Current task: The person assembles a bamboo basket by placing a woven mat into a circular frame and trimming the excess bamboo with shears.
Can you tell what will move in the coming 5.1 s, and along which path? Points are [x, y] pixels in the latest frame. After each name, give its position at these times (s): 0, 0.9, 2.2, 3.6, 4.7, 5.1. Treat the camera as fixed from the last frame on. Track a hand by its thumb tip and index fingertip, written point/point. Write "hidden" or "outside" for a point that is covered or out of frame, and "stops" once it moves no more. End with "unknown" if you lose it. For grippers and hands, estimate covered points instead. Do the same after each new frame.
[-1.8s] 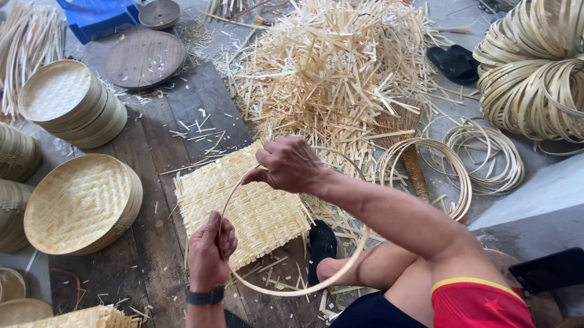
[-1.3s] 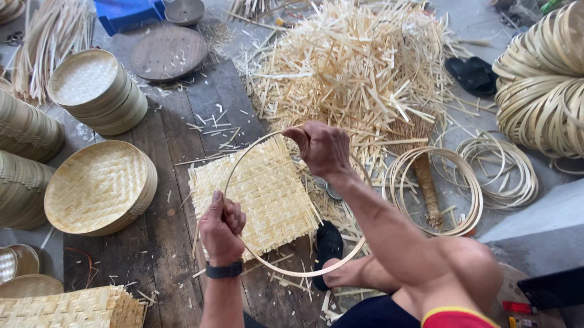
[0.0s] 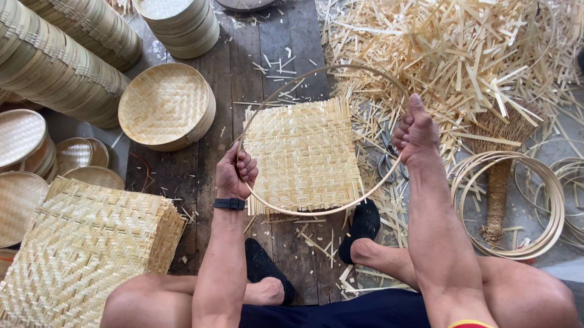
thin bamboo hoop: [325, 139] [316, 169] [303, 148] [300, 139] [299, 155] [296, 151]
left hand: [234, 144]/[239, 156] [240, 140]/[237, 157] [221, 162]/[238, 167] [220, 154]/[235, 162] [245, 170]/[240, 166] [247, 168]/[243, 162]
right hand: [415, 94]/[416, 122] [384, 110]/[397, 135] [380, 133]/[371, 130] [380, 134]/[365, 143] [347, 150]/[350, 143] [344, 152]/[347, 145]

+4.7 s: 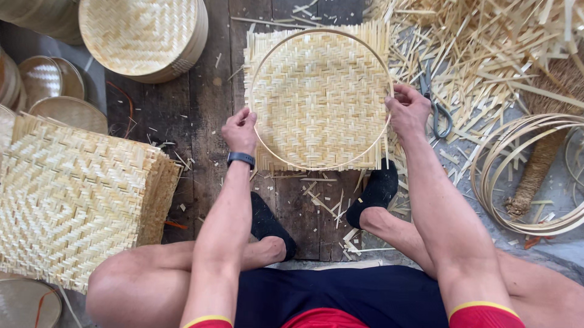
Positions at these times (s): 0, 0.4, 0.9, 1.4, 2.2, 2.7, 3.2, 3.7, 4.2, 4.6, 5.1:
thin bamboo hoop: [322, 98] [319, 91] [316, 104] [317, 106] [323, 109] [324, 124] [317, 124] [320, 123] [327, 127] [318, 129] [317, 132]
square woven bamboo mat: [318, 97] [318, 97] [318, 97] [318, 97] [318, 97] [319, 117] [315, 121] [316, 119] [323, 124] [317, 126] [315, 130]
left hand: [253, 112]/[247, 105] [256, 106]/[251, 98] [258, 115]/[250, 108] [266, 112]/[260, 107] [289, 79]/[276, 59] [319, 48]/[314, 44] [316, 49]/[310, 44] [320, 51]/[320, 44] [323, 56]/[326, 53] [325, 51]/[318, 61] [323, 50]/[312, 65]
right hand: [386, 97]/[392, 86] [380, 96]/[387, 86] [377, 106]/[384, 102] [382, 100]/[389, 98] [335, 176]/[335, 122] [329, 181]/[318, 141] [319, 184]/[312, 140] [296, 176]/[299, 152] [320, 104]/[322, 92] [334, 55]/[335, 60] [371, 78]/[370, 101]

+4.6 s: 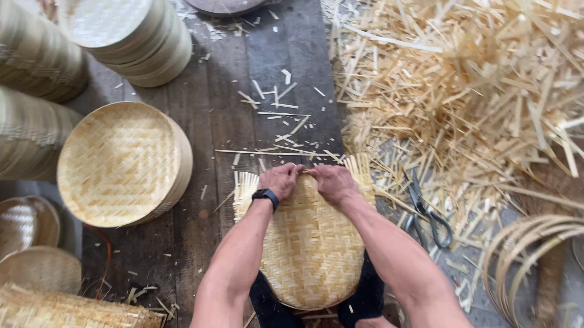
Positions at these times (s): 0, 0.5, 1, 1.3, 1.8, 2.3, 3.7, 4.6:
thin bamboo hoop: [307, 240] [306, 239] [309, 240] [304, 239] [305, 238] [315, 239] [298, 228] [321, 228]
square woven bamboo mat: [306, 234] [303, 235] [306, 236] [302, 236] [302, 236] [311, 237] [298, 227] [322, 233]
left hand: [301, 166]/[297, 172] [299, 161]/[291, 172] [303, 166]/[294, 173] [313, 164]/[297, 174] [312, 165]/[296, 173] [283, 156]/[278, 147] [215, 240]/[217, 245] [256, 232]/[258, 236]
right hand: [310, 171]/[312, 173] [350, 188]/[354, 206] [339, 179]/[350, 185] [335, 174]/[342, 182] [351, 179]/[350, 206] [283, 160]/[284, 156] [401, 279]/[408, 264] [382, 215]/[375, 213]

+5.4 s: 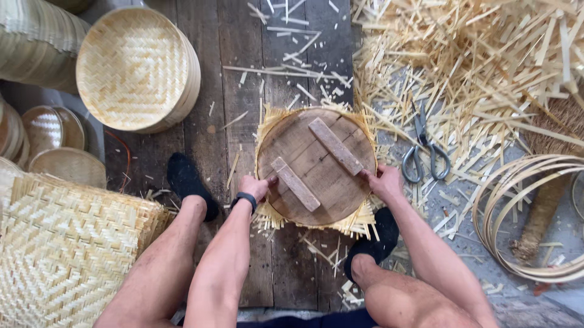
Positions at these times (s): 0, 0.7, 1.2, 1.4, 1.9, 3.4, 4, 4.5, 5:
thin bamboo hoop: [316, 168] [324, 152] [318, 180] [311, 172] [309, 170] [311, 175] [313, 179] stops
square woven bamboo mat: [316, 170] [322, 157] [315, 182] [308, 172] [307, 170] [308, 175] stops
round wooden mold with two cleats: [316, 168] [323, 152] [318, 180] [311, 173] [309, 170] [311, 175] [313, 179] stops
metal shears: [423, 146] [423, 146] [423, 146] [423, 146] [410, 193] [385, 161] [367, 147] [368, 151] [375, 163]
left hand: [273, 179]/[259, 187] [301, 184]/[276, 149] [297, 184]/[289, 150] [334, 180]/[323, 144] [337, 191]/[336, 154] [324, 211]/[344, 181] [317, 214]/[338, 196] [306, 218]/[331, 209] [345, 158]/[294, 161]
right hand: [364, 175]/[370, 169] [349, 171]/[354, 135] [407, 170]/[413, 161] [417, 181]/[441, 168] [398, 202]/[416, 200] [382, 165]/[403, 159] [378, 156]/[387, 145] [383, 156]/[393, 152] [371, 180]/[397, 166]

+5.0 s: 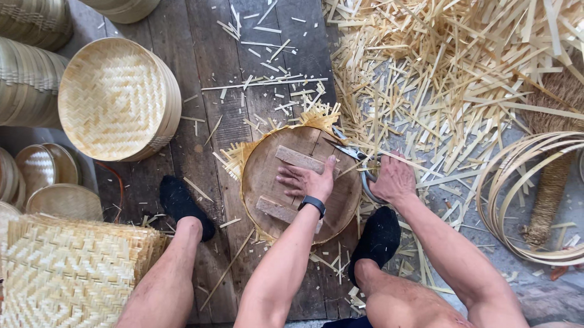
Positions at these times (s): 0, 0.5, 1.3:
left hand: [333, 158]/[283, 167] [333, 159]/[282, 167] [340, 177]/[289, 161]
right hand: [362, 176]/[388, 158] [384, 171]/[395, 172] [373, 155]/[386, 155]

